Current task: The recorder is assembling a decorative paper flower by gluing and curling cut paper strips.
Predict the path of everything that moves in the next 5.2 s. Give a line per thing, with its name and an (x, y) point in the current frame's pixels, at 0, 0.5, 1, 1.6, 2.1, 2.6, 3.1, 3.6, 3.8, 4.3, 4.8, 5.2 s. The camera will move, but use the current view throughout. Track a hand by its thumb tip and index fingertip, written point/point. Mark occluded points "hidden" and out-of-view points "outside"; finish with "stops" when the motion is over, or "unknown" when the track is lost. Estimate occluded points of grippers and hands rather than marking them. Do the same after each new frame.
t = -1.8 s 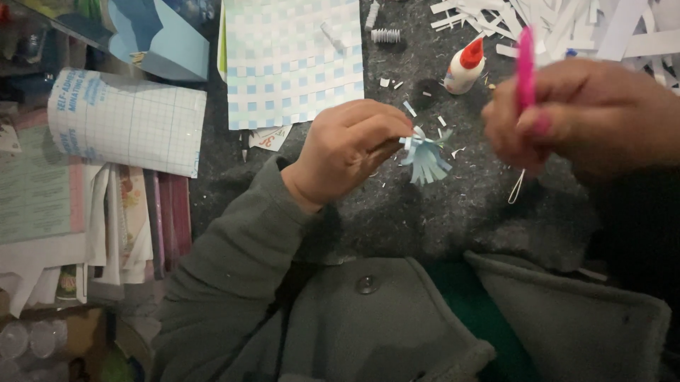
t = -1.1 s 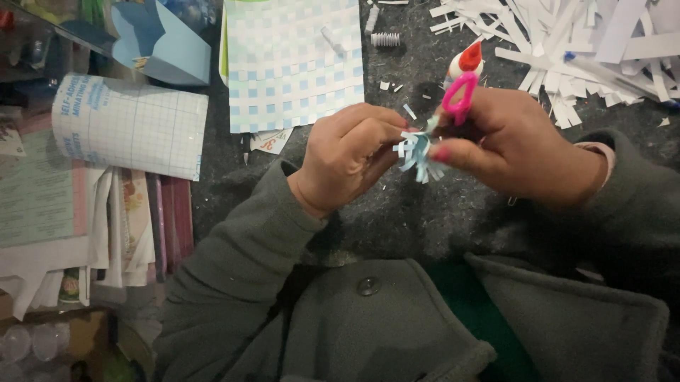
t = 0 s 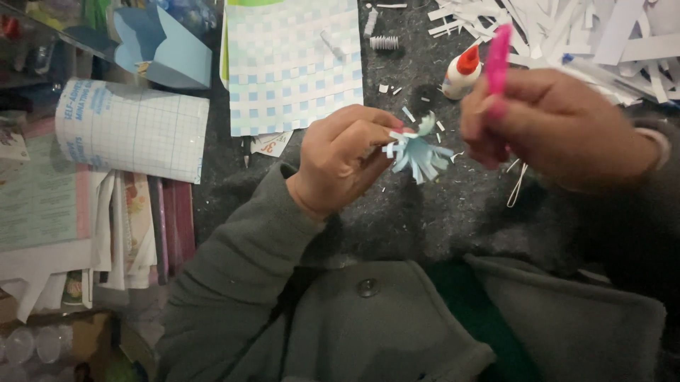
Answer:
light blue fringed paper flower: (419, 151) (429, 147) (438, 132) (437, 138) (419, 131) (422, 136) (424, 144) (425, 150) (423, 150) (425, 159) (424, 145) (421, 159)
pink-handled scissors: (495, 98) (471, 117) (495, 110) (502, 88) (463, 82) (455, 92) (447, 105) (445, 113) (444, 113) (451, 118) (456, 103) (443, 124)
left hand: (405, 151)/(387, 142) (415, 152)/(390, 145) (413, 158)/(414, 118) (400, 135)/(415, 129) (392, 122)/(405, 126) (395, 128)/(400, 133) (399, 133)/(404, 139) (401, 136)/(405, 143) (400, 135)/(404, 141) (404, 140)/(407, 147) (400, 134)/(403, 140) (402, 141)/(409, 146)
right hand: (488, 115)/(478, 144) (429, 162)/(429, 129) (446, 146)/(447, 124) (468, 145)/(456, 98) (459, 104)/(449, 106) (451, 131)/(442, 114) (444, 146)/(435, 127) (439, 138)/(443, 148) (436, 143)/(442, 145) (452, 149)/(467, 166) (444, 170)/(438, 122) (437, 153)/(450, 165)

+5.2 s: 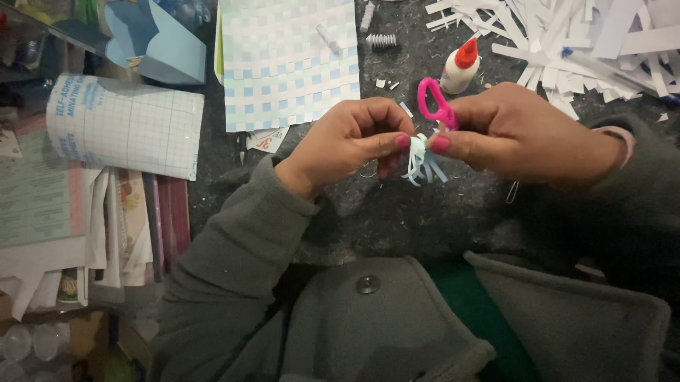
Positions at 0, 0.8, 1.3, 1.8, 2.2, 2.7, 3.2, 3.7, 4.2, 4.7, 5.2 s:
light blue fringed paper flower: (422, 156) (424, 137) (414, 125) (419, 125) (418, 110) (416, 132) (369, 50) (394, 71) (421, 112) (422, 112) (423, 131)
pink-handled scissors: (444, 120) (447, 96) (508, 66) (454, 95) (460, 87) (467, 90) (434, 129) (430, 144) stops
left hand: (403, 138)/(410, 143) (401, 129)/(409, 122) (390, 118)/(401, 114) (391, 121)/(402, 114) (389, 121)/(399, 105) (391, 122)/(401, 116) (356, 81)/(358, 75) (382, 99)/(390, 91) (411, 129)/(422, 124) (408, 129)/(410, 125) (413, 136)/(406, 126)
right hand: (438, 149)/(451, 161) (436, 133)/(423, 141) (500, 80)/(498, 119) (444, 123)/(430, 127) (450, 136)/(435, 115) (471, 108)/(472, 149) (424, 157)/(442, 142) (431, 122)/(427, 105) (432, 133)/(437, 121) (428, 134)/(421, 127) (441, 140)/(427, 135)

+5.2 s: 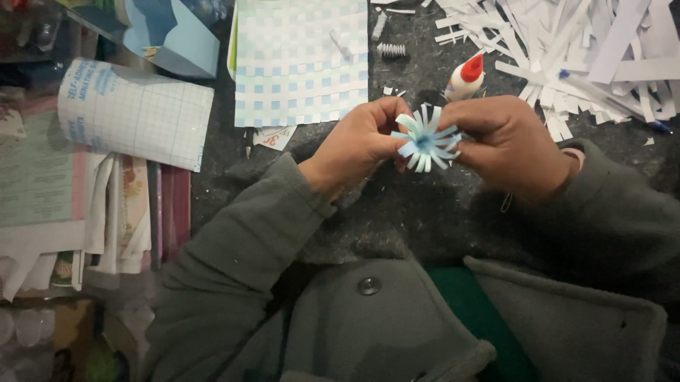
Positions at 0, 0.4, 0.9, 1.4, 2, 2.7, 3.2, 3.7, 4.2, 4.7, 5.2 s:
light blue fringed paper flower: (426, 139) (435, 100) (438, 87) (448, 81) (448, 88) (453, 86) (442, 95) (458, 89) (462, 94) (450, 92) (424, 117)
small white folded paper spring: (341, 46) (341, 46) (333, 57) (384, 90) (422, 126) (426, 123) (422, 127) (417, 125) (425, 126) (433, 156) (433, 156)
left hand: (416, 144)/(410, 133) (338, 92)/(334, 90) (336, 58)/(348, 34) (380, 92)/(389, 79) (411, 129)/(425, 113) (412, 135)/(424, 115) (415, 141)/(420, 122) (408, 137)/(418, 125) (405, 129)/(422, 115) (417, 136)/(430, 111) (412, 131)/(414, 125)
right hand: (443, 148)/(430, 143) (437, 124)/(428, 121) (440, 111)/(432, 108) (448, 107)/(441, 104) (445, 115)/(439, 104) (448, 117)/(442, 111) (446, 126)/(437, 118) (458, 115)/(450, 109) (459, 117)/(447, 110) (451, 123)/(448, 117) (438, 134)/(433, 132)

